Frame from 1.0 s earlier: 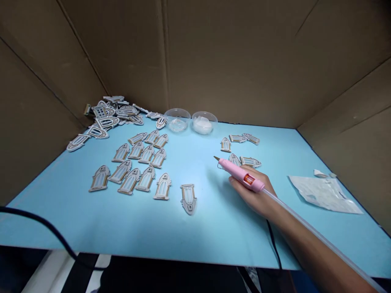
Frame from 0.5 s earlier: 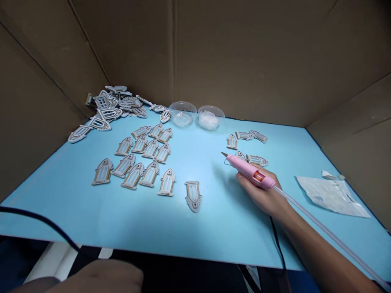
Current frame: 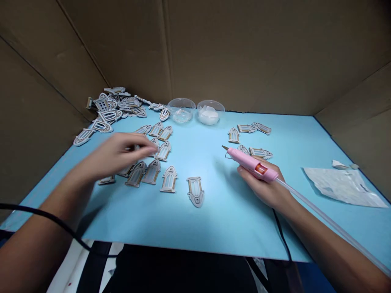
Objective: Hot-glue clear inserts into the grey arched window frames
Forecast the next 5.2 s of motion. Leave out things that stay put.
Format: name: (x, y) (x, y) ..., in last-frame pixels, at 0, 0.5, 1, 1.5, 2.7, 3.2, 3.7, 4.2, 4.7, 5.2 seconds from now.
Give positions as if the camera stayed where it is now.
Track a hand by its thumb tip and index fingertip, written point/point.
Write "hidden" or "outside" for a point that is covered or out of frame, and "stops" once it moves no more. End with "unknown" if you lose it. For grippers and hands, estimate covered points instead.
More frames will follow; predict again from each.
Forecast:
left hand: (165, 150)/(161, 152) (191, 172)/(195, 176) (192, 184)/(186, 181) (189, 172)/(187, 176) (182, 159)/(180, 164) unknown
right hand: (239, 170)/(247, 174) (238, 168)/(235, 167) (238, 168)/(236, 169) (239, 168)/(240, 169) (240, 168)/(242, 169) (240, 168)/(243, 172) (240, 168)/(241, 171) (238, 169)/(247, 174) (238, 169)/(244, 172) (239, 170)/(243, 175)

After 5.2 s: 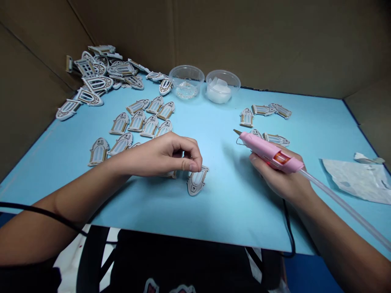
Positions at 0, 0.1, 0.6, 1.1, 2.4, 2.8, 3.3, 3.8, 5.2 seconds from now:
pink hot glue gun: (270, 152) (270, 152) (267, 152) (270, 151) (270, 151) (269, 150) (283, 143) (285, 142) (281, 143)
left hand: (205, 168)/(197, 173) (205, 187)/(199, 194) (191, 162)/(189, 165) (190, 167)/(191, 167) (154, 246)/(159, 258) (134, 282)/(128, 277) (142, 80)/(129, 91) (171, 109)/(165, 114) (188, 182)/(191, 185)
right hand: (251, 157)/(256, 163) (251, 157)/(255, 163) (251, 156)/(259, 163) (252, 156)/(261, 166) (253, 156)/(262, 165) (251, 157)/(255, 161) (260, 149)/(270, 160) (257, 149)/(263, 160) (256, 151)/(262, 162)

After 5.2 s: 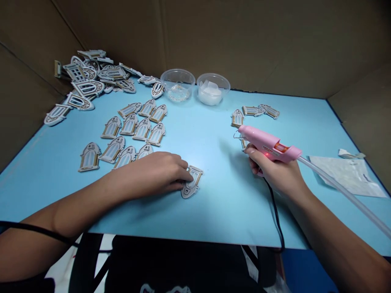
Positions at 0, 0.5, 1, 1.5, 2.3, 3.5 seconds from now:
pink hot glue gun: (269, 143) (268, 143) (268, 144) (267, 143) (268, 144) (281, 139)
left hand: (182, 184)/(184, 187) (182, 185)/(184, 185) (185, 185)/(191, 183) (185, 186)/(187, 185) (183, 182)/(189, 181) (186, 180)/(185, 160)
right hand: (246, 151)/(253, 161) (245, 151)/(252, 162) (245, 152)/(251, 161) (244, 152)/(250, 160) (245, 152)/(251, 161) (254, 146)/(259, 154)

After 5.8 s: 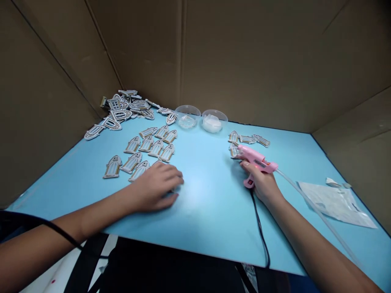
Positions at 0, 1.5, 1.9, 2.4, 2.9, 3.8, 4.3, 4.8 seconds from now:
pink hot glue gun: (256, 160) (225, 198) (225, 197) (225, 197) (223, 195) (246, 173) stops
grey arched window frame: (177, 188) (194, 185) (194, 184) (195, 184) (194, 185) (191, 188) (188, 186) (189, 185)
left hand: (177, 195)/(181, 187) (194, 202)/(196, 174) (194, 202)/(196, 174) (194, 201)/(195, 175) (194, 202)/(194, 175) (182, 188)/(197, 174) (177, 195)/(181, 182) (181, 177)/(184, 182)
right hand: (241, 162)/(239, 160) (222, 201)/(229, 204) (223, 200)/(229, 204) (223, 200)/(230, 203) (222, 196)/(228, 202) (230, 174)/(231, 177) stops

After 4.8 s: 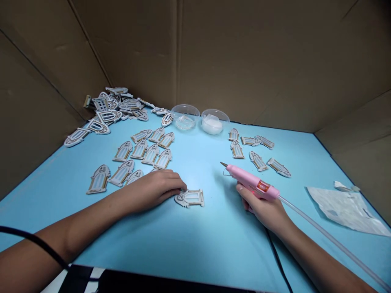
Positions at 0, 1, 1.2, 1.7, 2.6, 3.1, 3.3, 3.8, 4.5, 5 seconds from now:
pink hot glue gun: (252, 182) (252, 181) (251, 182) (250, 181) (251, 181) (252, 180) (252, 180) (252, 181) (244, 191) (230, 210)
left hand: (181, 190)/(185, 195) (179, 181)/(175, 187) (175, 206)/(192, 184) (186, 187)/(186, 190) (184, 189)/(186, 193) (179, 175)/(173, 181) (173, 170)/(168, 176) (181, 184)/(190, 180) (185, 212)/(192, 169) (193, 215)/(201, 178)
right hand: (236, 185)/(235, 189) (236, 185)/(236, 189) (234, 187)/(236, 189) (235, 185)/(233, 186) (236, 184)/(235, 188) (236, 184)/(235, 186) (237, 184)/(236, 187) (236, 184)/(234, 184) (230, 194)/(235, 200) (226, 212)/(232, 219)

